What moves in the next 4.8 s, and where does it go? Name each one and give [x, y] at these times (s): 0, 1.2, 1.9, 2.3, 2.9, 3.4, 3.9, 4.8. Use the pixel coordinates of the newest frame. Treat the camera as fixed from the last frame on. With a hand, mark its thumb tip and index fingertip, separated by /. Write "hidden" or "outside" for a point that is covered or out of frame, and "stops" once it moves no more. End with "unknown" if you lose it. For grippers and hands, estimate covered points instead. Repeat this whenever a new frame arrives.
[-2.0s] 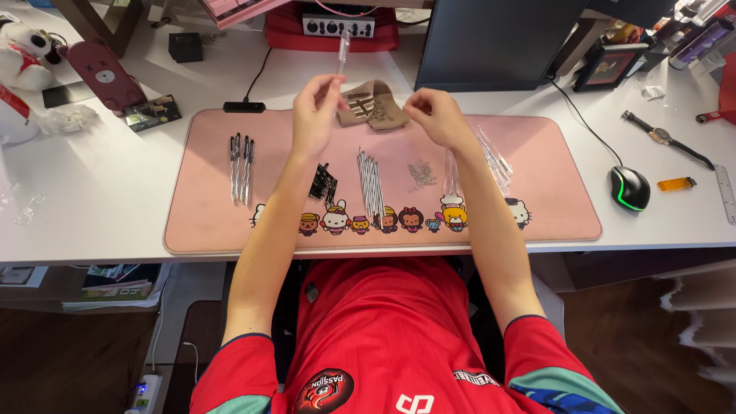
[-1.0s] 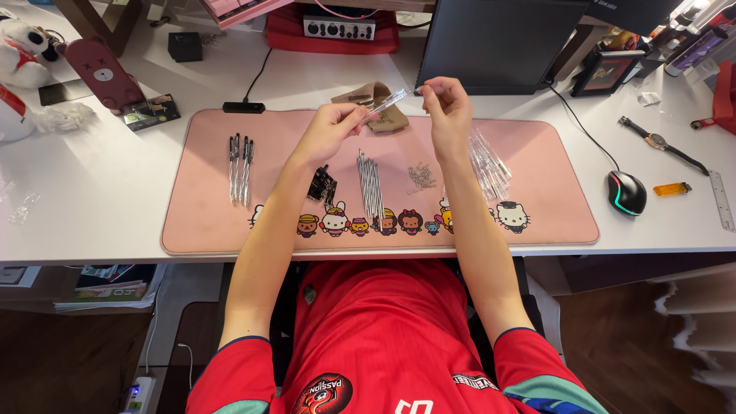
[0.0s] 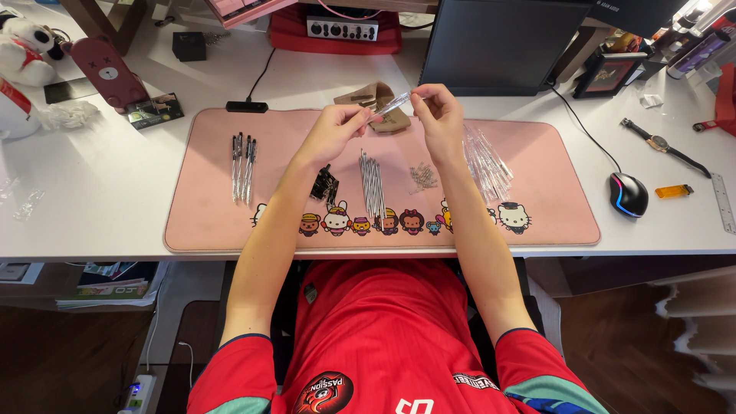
clear pen barrel: [378, 113] [372, 109] [331, 76] [323, 78] [325, 80] [320, 90] [298, 128] [289, 132]
thin white pen refill: hidden hidden hidden hidden hidden [385, 193] [398, 193] [343, 74]
left hand: [371, 108]/[364, 134] [365, 103]/[371, 120] [335, 84]/[337, 82] [329, 83]/[330, 81] [329, 85]/[329, 85] [321, 96]/[320, 98] [293, 134]/[289, 130] [340, 102]/[348, 105]
right hand: [413, 95]/[412, 90] [410, 115]/[408, 114] [371, 140]/[370, 139] [379, 161]/[390, 165] [388, 167]/[397, 169] [388, 169]/[392, 171] [385, 168]/[392, 166] [372, 72]/[371, 44]

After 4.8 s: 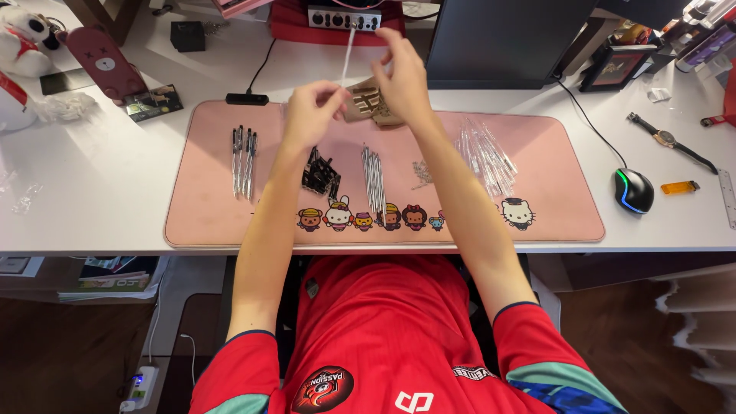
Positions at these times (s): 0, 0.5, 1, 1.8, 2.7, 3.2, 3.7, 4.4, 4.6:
thin white pen refill: [346, 64] [344, 56] [347, 60] [357, 63] [381, 69] [384, 70] [389, 77] [380, 85] [382, 84]
brown printed cloth: [370, 102] [379, 99] [406, 78] [383, 79] [378, 105] [379, 102] [388, 99] stops
left hand: [343, 94]/[351, 97] [342, 89]/[348, 94] [344, 90]/[350, 97] [354, 95]/[360, 99] [368, 103]/[367, 105] [368, 99]/[365, 103] [370, 98]/[367, 106] [366, 97]/[361, 107] [365, 98]/[360, 108]
right hand: [376, 63]/[375, 33] [387, 70]/[392, 78] [415, 57]/[421, 64] [386, 79]/[389, 58] [377, 83]/[371, 84] [384, 80]/[377, 81] [396, 79]/[392, 73] [407, 72]/[398, 72] [410, 72]/[401, 73]

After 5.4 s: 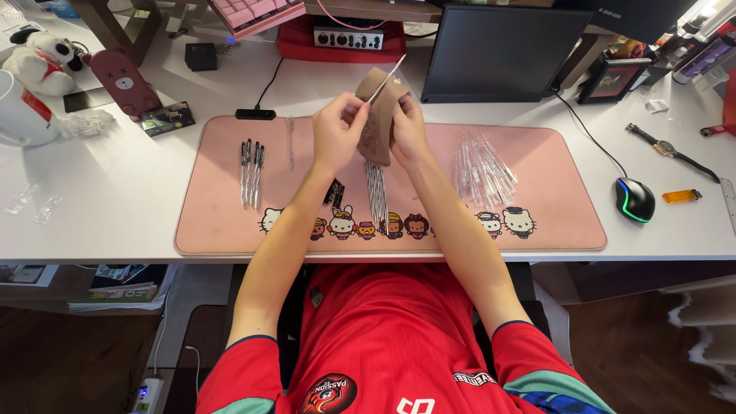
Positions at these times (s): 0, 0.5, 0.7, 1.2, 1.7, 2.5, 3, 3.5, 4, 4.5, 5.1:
thin white pen refill: [385, 80] [388, 88] [385, 98] [377, 102] [326, 81] [380, 104] [382, 96] [383, 98] [381, 96] [378, 94] [382, 100]
left hand: [367, 105]/[366, 111] [371, 110]/[369, 115] [370, 110]/[370, 113] [378, 110]/[380, 98] [327, 79]/[335, 81] [377, 110]/[377, 112] stops
right hand: [388, 95]/[384, 97] [403, 90]/[394, 96] [413, 88]/[402, 92] [396, 91]/[390, 96] [405, 83]/[397, 84] [392, 94]/[389, 95] [389, 98]/[383, 96] [397, 96]/[390, 93] [391, 100]/[383, 95] [387, 104]/[380, 94] [398, 100]/[392, 88]

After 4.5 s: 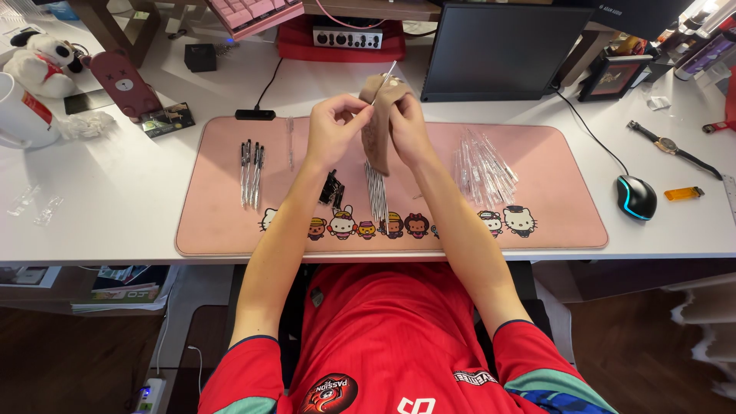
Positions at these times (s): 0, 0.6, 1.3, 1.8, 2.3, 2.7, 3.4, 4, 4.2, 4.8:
clear pen barrel: [290, 144] [290, 144] [290, 144] [290, 144] [290, 144] [290, 144] [290, 144] [296, 131] [298, 128] [303, 118]
thin white pen refill: [377, 93] [381, 99] [381, 99] [383, 102] [357, 81] [347, 72] [385, 109] [404, 102] stops
brown printed cloth: [379, 120] [388, 115] [386, 116] [395, 110] [400, 71] [371, 111] [380, 104] stops
left hand: [372, 109]/[372, 106] [376, 111]/[374, 108] [375, 113]/[374, 109] [378, 114]/[376, 110] [351, 96]/[351, 101] [342, 89]/[341, 89] [377, 122]/[377, 119] [287, 115]/[278, 113] [296, 124]/[285, 118] [309, 122]/[306, 116]
right hand: [386, 103]/[380, 93] [398, 99]/[391, 87] [397, 99]/[391, 88] [406, 96]/[400, 84] [426, 52]/[424, 44] [392, 97]/[394, 91] [395, 91]/[387, 95] [419, 87]/[416, 78] stops

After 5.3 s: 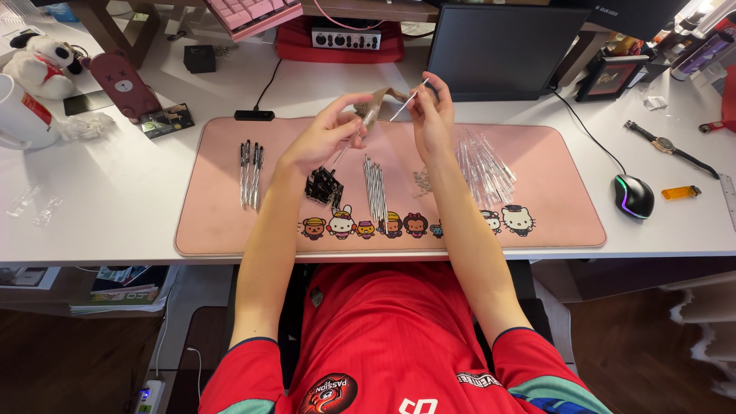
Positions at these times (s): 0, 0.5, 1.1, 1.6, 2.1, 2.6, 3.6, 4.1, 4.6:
clear pen barrel: [351, 138] [350, 146] [363, 148] [360, 147] [360, 148] [361, 142] [359, 137] stops
thin white pen refill: [408, 101] [410, 100] [408, 99] [408, 100] [402, 102] [384, 112] [359, 137] stops
left hand: [360, 123]/[372, 99] [363, 121]/[377, 119] [368, 139]/[380, 124] [365, 138]/[378, 125] [367, 138]/[380, 126] [365, 131]/[377, 121] [363, 126]/[372, 112] [361, 122]/[369, 107] [360, 121]/[368, 106]
right hand: [420, 87]/[424, 77] [423, 87]/[426, 75] [429, 84]/[434, 76] [428, 84]/[434, 74] [420, 86]/[429, 76] [397, 95]/[401, 86] [385, 101]/[376, 101] [383, 102]/[374, 96] [384, 102]/[376, 94]

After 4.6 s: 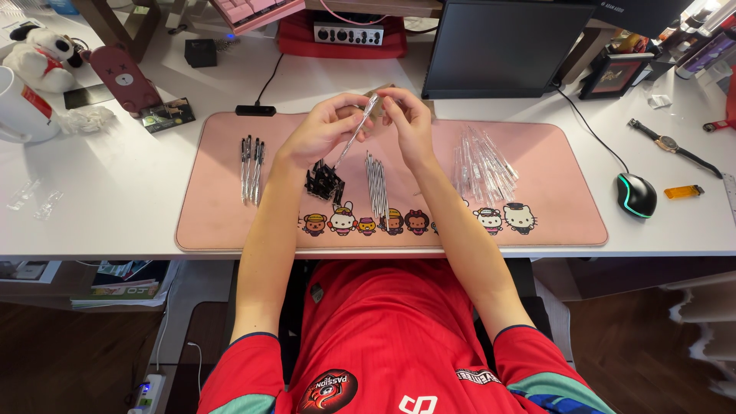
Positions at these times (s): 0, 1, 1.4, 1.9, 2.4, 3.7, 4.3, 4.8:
clear pen barrel: [357, 130] [357, 130] [354, 130] [348, 125] [318, 113] [310, 125] stops
thin white pen refill: [357, 130] [357, 130] [354, 130] [348, 125] [318, 113] hidden hidden hidden
left hand: [362, 117]/[370, 102] [362, 116]/[370, 101] [363, 116]/[370, 105] [362, 108]/[363, 97] [319, 117]/[315, 110] [307, 128]/[301, 128] stops

